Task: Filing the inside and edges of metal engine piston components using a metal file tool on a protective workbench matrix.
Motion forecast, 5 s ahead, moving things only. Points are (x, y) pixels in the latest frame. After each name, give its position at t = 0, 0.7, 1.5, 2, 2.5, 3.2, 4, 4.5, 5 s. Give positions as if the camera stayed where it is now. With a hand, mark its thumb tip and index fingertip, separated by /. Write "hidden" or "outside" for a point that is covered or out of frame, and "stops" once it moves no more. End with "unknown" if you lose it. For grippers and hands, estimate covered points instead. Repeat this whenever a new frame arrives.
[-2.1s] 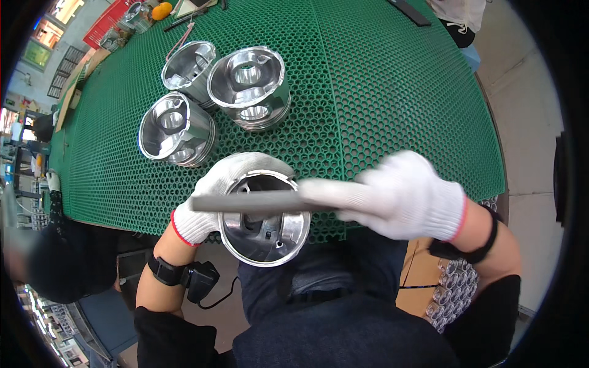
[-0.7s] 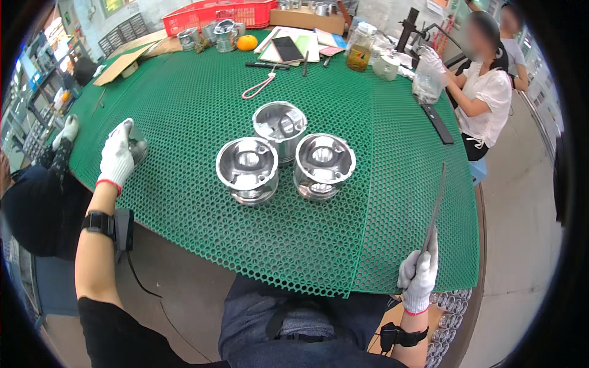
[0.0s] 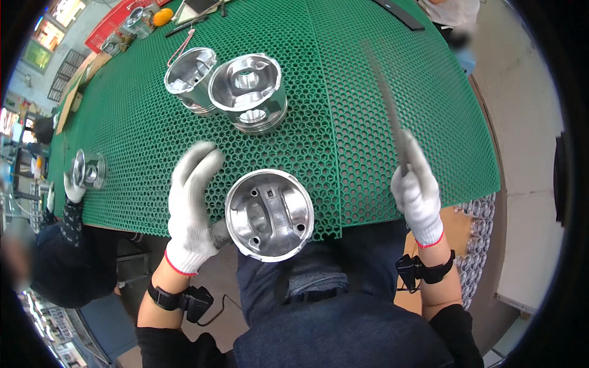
long metal file: (390, 115) (283, 241) (302, 234) (357, 140) (264, 158) (325, 235) (322, 207) (395, 131) (390, 121)
shiny metal piston: (269, 215) (262, 222) (262, 226) (231, 198) (265, 200) (278, 196) (272, 208) (282, 191) (282, 191)
left hand: (252, 204)/(222, 156) (267, 203)/(274, 179) (274, 207)/(275, 183) (228, 193)/(179, 145) (242, 204)/(221, 168) (278, 176)/(286, 151) (280, 211)/(293, 168) (295, 293)/(297, 270) outside
right hand: (407, 169)/(406, 129) (329, 265)/(311, 244) (354, 257)/(331, 232) (360, 209)/(353, 166) (324, 202)/(299, 154) (370, 260)/(355, 239) (389, 220)/(355, 198) (415, 171)/(410, 143) (410, 167)/(407, 133)

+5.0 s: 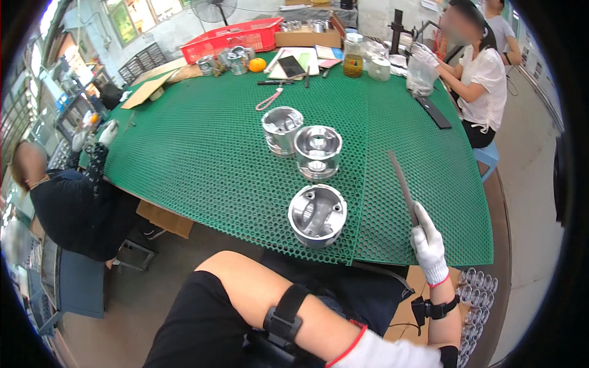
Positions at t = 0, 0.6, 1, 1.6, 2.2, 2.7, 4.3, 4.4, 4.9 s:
long metal file: (405, 193) (425, 202) (426, 205) (425, 198) (469, 215) (462, 210) (459, 222) (464, 208) (455, 214)
shiny metal piston: (318, 215) (323, 215) (179, 133) (147, 141) (147, 141) hidden hidden hidden hidden
left hand: outside (298, 230)/(320, 225) (192, 146)/(188, 137) (240, 195)/(235, 175) (236, 194)/(231, 181) (229, 190)/(225, 178) (263, 198)/(255, 174) (204, 192)/(207, 171) (202, 194)/(206, 174)
right hand: (414, 229)/(416, 204) (426, 230)/(431, 210) (428, 233)/(434, 213) (422, 226)/(433, 205) (457, 224)/(457, 207) (457, 219)/(451, 202) (454, 238)/(450, 201) (459, 233)/(451, 204) (459, 214)/(454, 198)

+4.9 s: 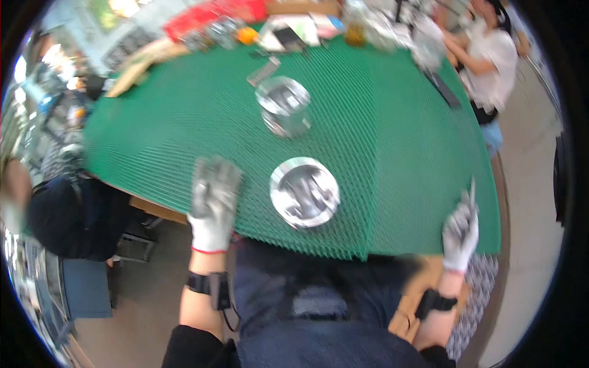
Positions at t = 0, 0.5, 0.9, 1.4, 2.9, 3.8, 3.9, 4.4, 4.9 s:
long metal file: (471, 204) (421, 202) (335, 239) (313, 206) (402, 189) (346, 263) (317, 197) (342, 225) (373, 175)
shiny metal piston: (305, 192) (314, 195) (317, 209) (317, 202) (330, 181) (329, 209) (336, 200) (327, 204) (321, 211)
left hand: (204, 182)/(207, 158) (292, 195)/(292, 168) (309, 215)/(311, 187) (314, 217)/(323, 195) (322, 243)/(270, 169) (321, 216)/(326, 190) (323, 202)/(330, 187) (328, 193)/(327, 193) (309, 213)/(319, 175)
right hand: (475, 205)/(470, 187) (405, 246)/(427, 209) (372, 271)/(359, 240) (352, 242)/(338, 218) (407, 230)/(408, 205) (375, 285)/(365, 262) (352, 249)/(346, 219) (380, 251)/(364, 222) (392, 218)/(388, 187)

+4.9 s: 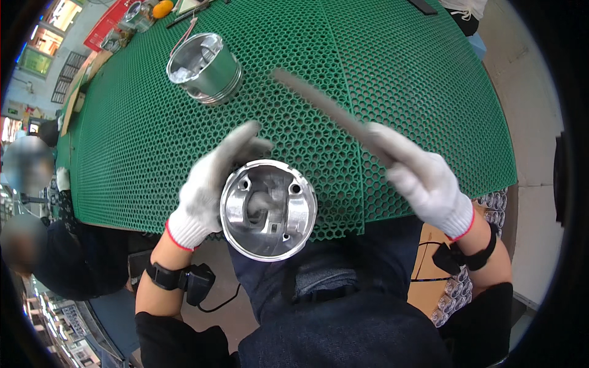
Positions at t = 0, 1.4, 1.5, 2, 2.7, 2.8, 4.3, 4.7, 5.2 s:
long metal file: (342, 118) (417, 129) (413, 126) (303, 221) (310, 209) (332, 213) (369, 150) (307, 179) (289, 158)
shiny metal piston: (269, 210) (98, 144) stops
shiny metal piston: (204, 68) (226, 80) (232, 83) (261, 197) (252, 218) (254, 219) (285, 183) (282, 182) (281, 187)
left hand: (268, 196)/(266, 140) (211, 69)/(204, 55) (216, 77)/(215, 63) (257, 184)/(263, 149) (260, 196)/(275, 168) (270, 211)/(272, 169) (243, 206)/(220, 158) (287, 185)/(291, 135) (265, 143)/(298, 142)
right hand: (385, 175)/(369, 129) (429, 178)/(421, 140) (427, 174)/(418, 139) (360, 259)/(335, 220) (381, 224)/(344, 192) (401, 233)/(363, 203) (399, 220)/(397, 166) (351, 211)/(327, 169) (347, 212)/(319, 174)

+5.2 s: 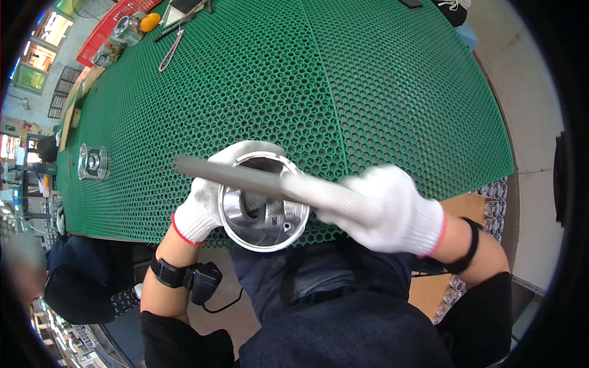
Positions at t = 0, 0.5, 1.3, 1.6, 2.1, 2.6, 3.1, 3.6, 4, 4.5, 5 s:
long metal file: (258, 181) (328, 202) (284, 126) (403, 77) (403, 78) (409, 82) (421, 86) (422, 97) (399, 67) stops
shiny metal piston: (264, 201) (263, 211) (266, 206) (274, 201) (278, 197) (93, 207) (85, 211) hidden hidden hidden hidden
left hand: (243, 160)/(278, 153) (268, 195)/(282, 163) (278, 194)/(281, 154) (228, 207)/(242, 162) (257, 229)/(272, 207) (97, 210)/(89, 201) (111, 164)/(103, 155) (345, 161)/(339, 9) (510, 203)/(530, 168) (488, 169)/(494, 148) (487, 163)/(495, 149)
right hand: (332, 219)/(299, 185) (396, 213)/(360, 192) (323, 148)/(299, 120) (426, 119)/(417, 81) (438, 138)/(432, 108) (441, 135)/(436, 110) (448, 139)/(442, 115) (427, 143)/(437, 120) (434, 231)/(442, 221) (452, 253)/(470, 251) (451, 250)/(466, 245)

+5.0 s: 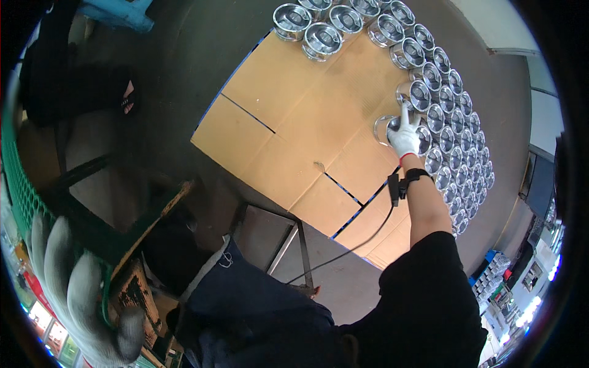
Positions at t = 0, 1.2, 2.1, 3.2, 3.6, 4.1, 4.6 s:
bunch of four metal pistons: (407, 119) (414, 310) (406, 117) (381, 129) (335, 179) (295, 363) outside
left hand: (117, 299)/(83, 246) (119, 280)/(79, 276) (120, 319)/(77, 260) (115, 308)/(77, 250) (136, 293)/(98, 248) outside outside
right hand: (389, 130)/(405, 104) (430, 218)/(434, 211) (402, 124)/(414, 90) (366, 140)/(371, 116) (340, 176)/(344, 150) (344, 298)/(352, 263) outside

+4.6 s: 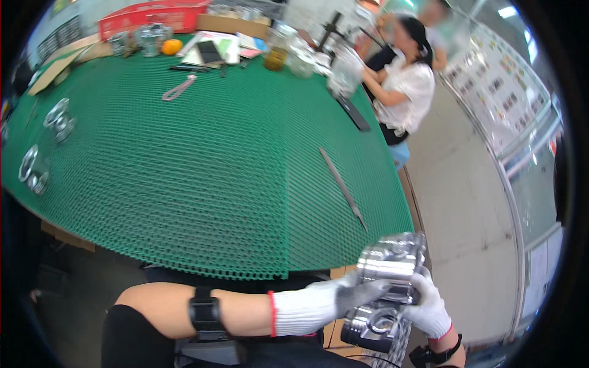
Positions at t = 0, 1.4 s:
long metal file: (342, 187) (320, 260)
bunch of four metal pistons: (387, 289) (238, 174)
left hand: (387, 281)/(387, 274) (204, 224)/(200, 191)
right hand: (393, 312)/(399, 278) (332, 297)/(341, 271)

